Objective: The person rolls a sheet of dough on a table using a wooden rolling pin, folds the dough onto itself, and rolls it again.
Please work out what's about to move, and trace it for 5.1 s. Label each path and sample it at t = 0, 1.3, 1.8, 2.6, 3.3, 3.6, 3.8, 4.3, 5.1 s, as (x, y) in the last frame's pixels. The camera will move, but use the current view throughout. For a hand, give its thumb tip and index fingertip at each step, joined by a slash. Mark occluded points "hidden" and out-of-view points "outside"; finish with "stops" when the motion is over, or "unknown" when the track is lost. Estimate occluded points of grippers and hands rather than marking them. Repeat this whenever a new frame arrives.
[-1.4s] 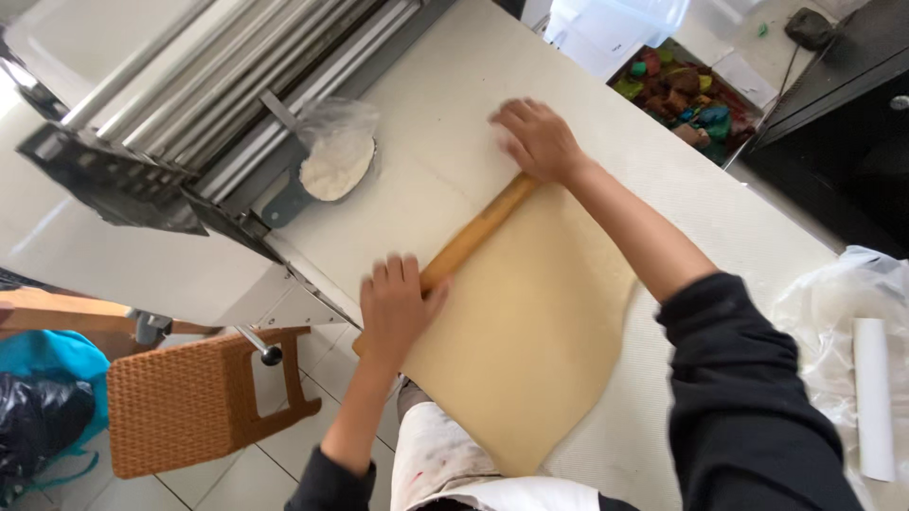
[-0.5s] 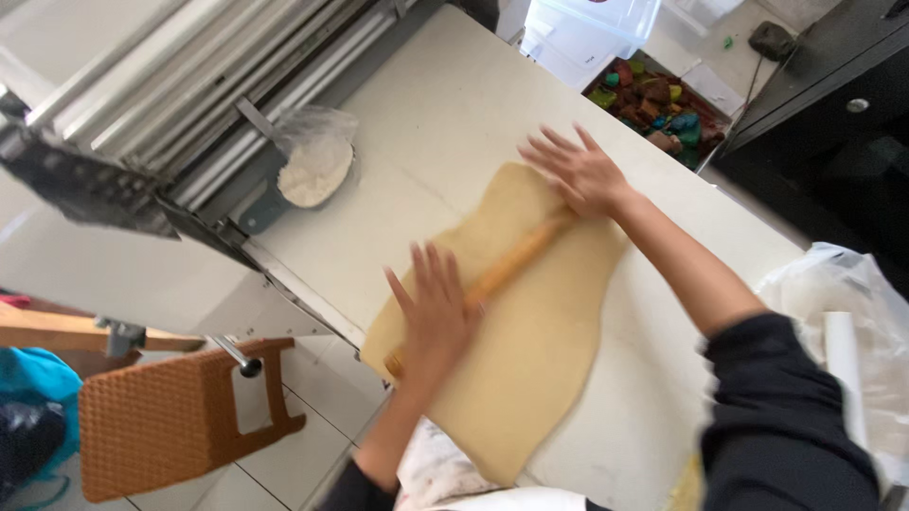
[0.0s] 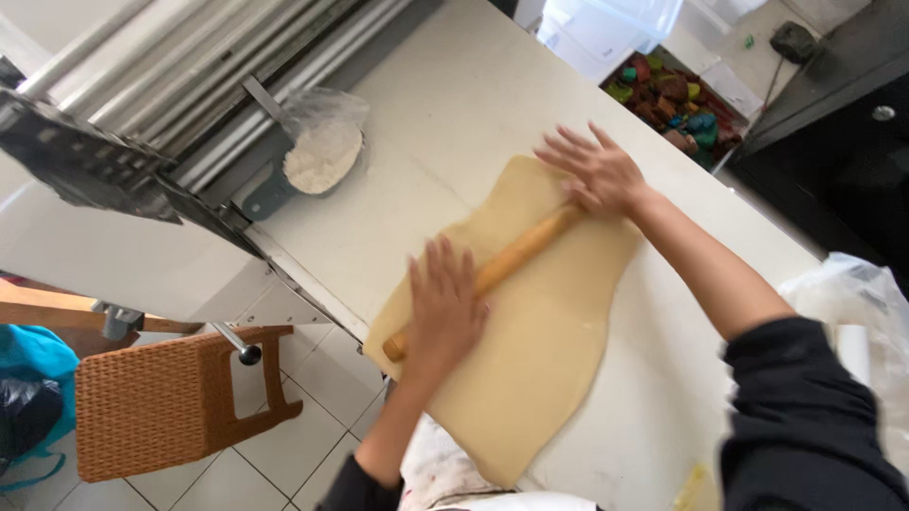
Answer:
wooden rolling pin: (503, 265) (459, 201) (456, 190) (702, 374) (664, 413) stops
sheet of pale dough: (508, 312) (502, 285) (500, 294) (483, 326) (483, 326) (486, 331) (472, 343) (424, 375) outside
left hand: (491, 299)/(463, 247) (458, 206)/(416, 156) (453, 211)/(409, 178) (394, 259)/(380, 208) (349, 376)/(353, 346) (368, 400)/(376, 387) (362, 427)/(380, 417) (327, 465)/(346, 457) (366, 354)/(388, 371)
right hand: (557, 182)/(538, 146) (504, 119)/(494, 80) (492, 88)/(487, 51) (667, 405)/(703, 415) outside (441, 477)/(470, 474) (430, 470)/(424, 434) outside/(378, 474) outside

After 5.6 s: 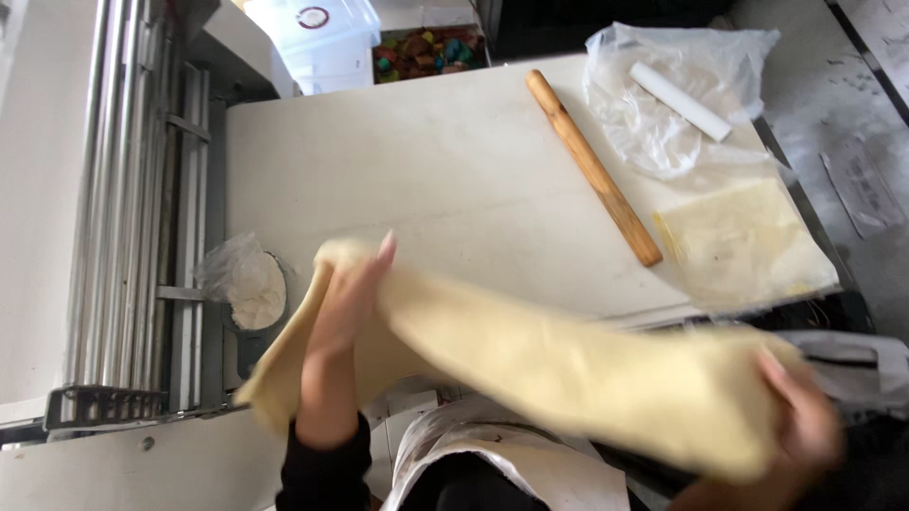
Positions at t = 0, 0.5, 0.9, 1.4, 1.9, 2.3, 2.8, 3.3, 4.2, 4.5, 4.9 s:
sheet of pale dough: (497, 352) (463, 244) (458, 244) (462, 200) (447, 193) (443, 207) (484, 181) (480, 197) (474, 186) (475, 193) (487, 183)
left hand: (381, 255)/(393, 255) (365, 223)/(328, 210) (354, 235)/(343, 235) (301, 136)/(286, 152) (353, 241)/(324, 245) (337, 261)/(330, 265) (393, 218)/(383, 226) (456, 246)/(448, 236) (436, 182)/(402, 158) (543, 148)/(529, 112) (566, 128)/(548, 127)
right hand: (748, 346)/(708, 323) (628, 172)/(627, 151) (543, 169)/(556, 155) (585, 103)/(574, 93) (392, 157)/(374, 127) (305, 193)/(299, 186) (422, 122)/(412, 127) (408, 164)/(412, 145) (474, 173)/(497, 126) (535, 250)/(573, 214) (554, 213)/(615, 198)

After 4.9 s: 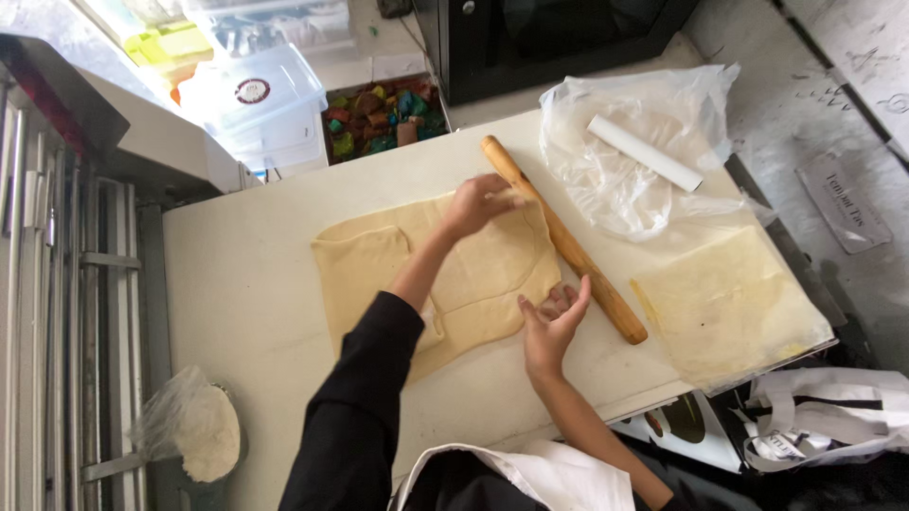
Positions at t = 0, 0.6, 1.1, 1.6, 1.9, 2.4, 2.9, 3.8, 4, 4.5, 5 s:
sheet of pale dough: (443, 277) (389, 283) (381, 291) (380, 296) (381, 298) (418, 297) (430, 282) (441, 281) (438, 284) (435, 277) (438, 294)
left hand: (520, 202)/(501, 200) (314, 178)/(352, 208) (340, 173)/(383, 188) (285, 180)/(319, 196) (271, 209)/(316, 233) (420, 113)/(465, 143) (387, 236)/(384, 223) (434, 215)/(408, 223) (381, 221)/(364, 198) (348, 231)/(324, 200) (375, 299)/(335, 268)
right hand: (519, 301)/(582, 276) (402, 331)/(395, 321) (373, 326)/(417, 260) (404, 319)/(402, 296) (365, 369)/(342, 336) (531, 291)/(525, 279) (423, 341)/(436, 299) (449, 320)/(445, 295) (417, 352)/(408, 314) (353, 417)/(336, 363) (488, 322)/(502, 282)

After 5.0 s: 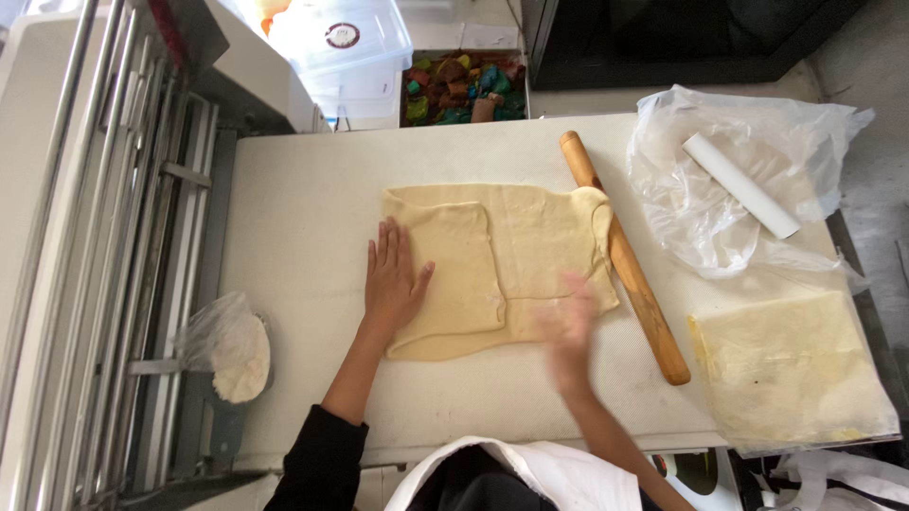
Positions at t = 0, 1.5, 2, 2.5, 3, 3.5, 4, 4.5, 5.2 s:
wooden rolling pin: (626, 257) (626, 257) (626, 257) (626, 257) (626, 257) (626, 257) (626, 257) (548, 262) (492, 278)
sheet of pale dough: (494, 270) (440, 268) (439, 265) (438, 265) (445, 279) (480, 311) (482, 315) (475, 334) (480, 313)
left hand: (433, 259)/(401, 220) (415, 200)/(403, 161) (421, 217)/(391, 181) (403, 237)/(369, 205) (399, 282)/(386, 244) (452, 260)/(424, 227) (483, 276)/(450, 229) (466, 340)/(428, 291) (416, 243)/(395, 201)
right hand: (542, 311)/(566, 274) (442, 335)/(439, 278) (435, 257)/(442, 213) (472, 249)/(494, 208) (480, 315)/(483, 291) (511, 293)/(541, 252) (577, 275)/(603, 242) (558, 297)/(565, 262) (535, 268)/(543, 229)

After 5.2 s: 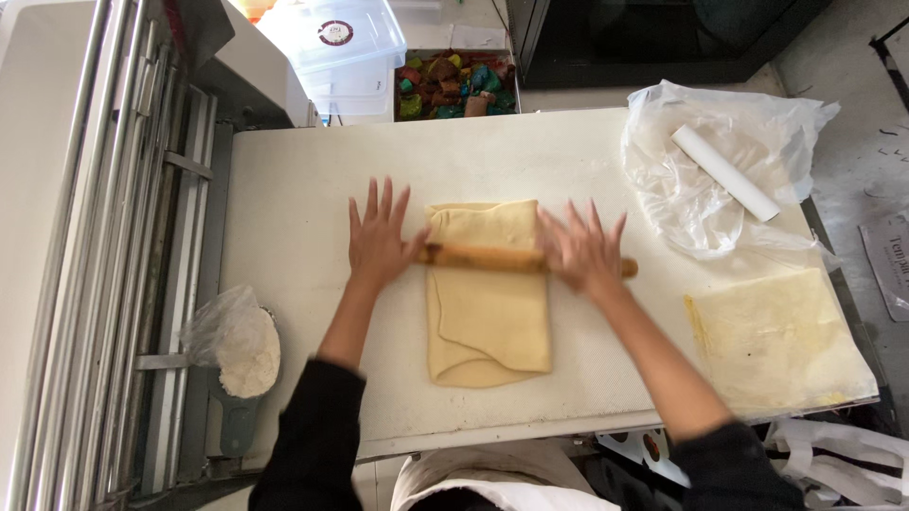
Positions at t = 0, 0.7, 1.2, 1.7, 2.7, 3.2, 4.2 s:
wooden rolling pin: (497, 260) (482, 205) (479, 184) (490, 240) (480, 305) (486, 327) (481, 378)
sheet of pale dough: (489, 292) (485, 275) (481, 272) (478, 286) (488, 294) (484, 297) (483, 314)
left hand: (425, 226)/(403, 185) (411, 166)/(396, 140) (423, 139)/(399, 103) (405, 180)/(389, 158) (419, 319)/(401, 284) (409, 310)/(394, 277) (416, 395)/(397, 356)
right hand: (539, 248)/(544, 211) (543, 179)/(546, 160) (529, 138)/(536, 113) (560, 153)/(573, 117) (569, 298)/(568, 265) (586, 302)/(585, 272) (552, 381)/(569, 336)

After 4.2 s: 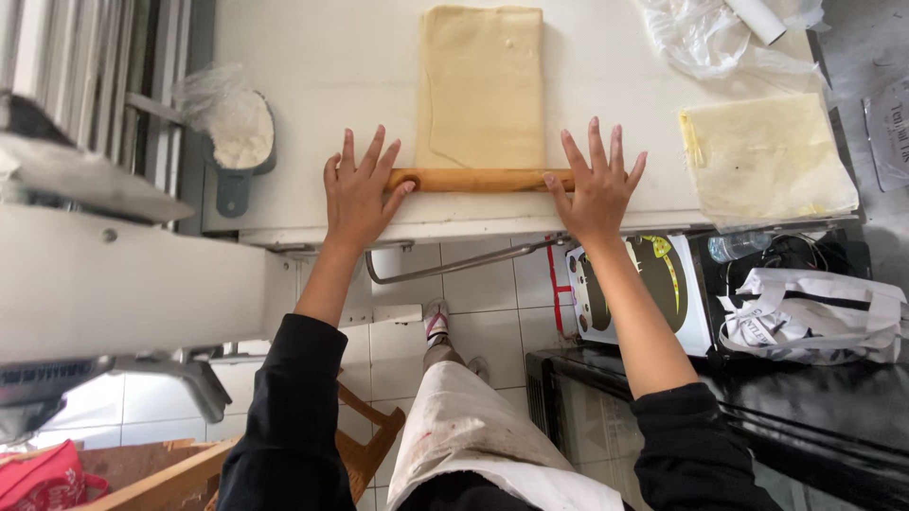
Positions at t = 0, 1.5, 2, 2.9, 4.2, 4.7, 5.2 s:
wooden rolling pin: (476, 180) (482, 88) (477, 96) (476, 59) (468, 16) (467, 20) (469, 5)
sheet of pale dough: (481, 97) (482, 106) (480, 97) (482, 109) (476, 56) (473, 83) (477, 79)
left hand: (412, 183)/(395, 141) (435, 59)/(407, 11) (424, 99)/(400, 58) (421, 31)/(399, 1) (423, 13)/outside outside outside
right hand: (544, 173)/(564, 133) (559, 48)/(570, 15) (541, 106)/(555, 64) (545, 21)/outside (538, 5)/outside outside outside

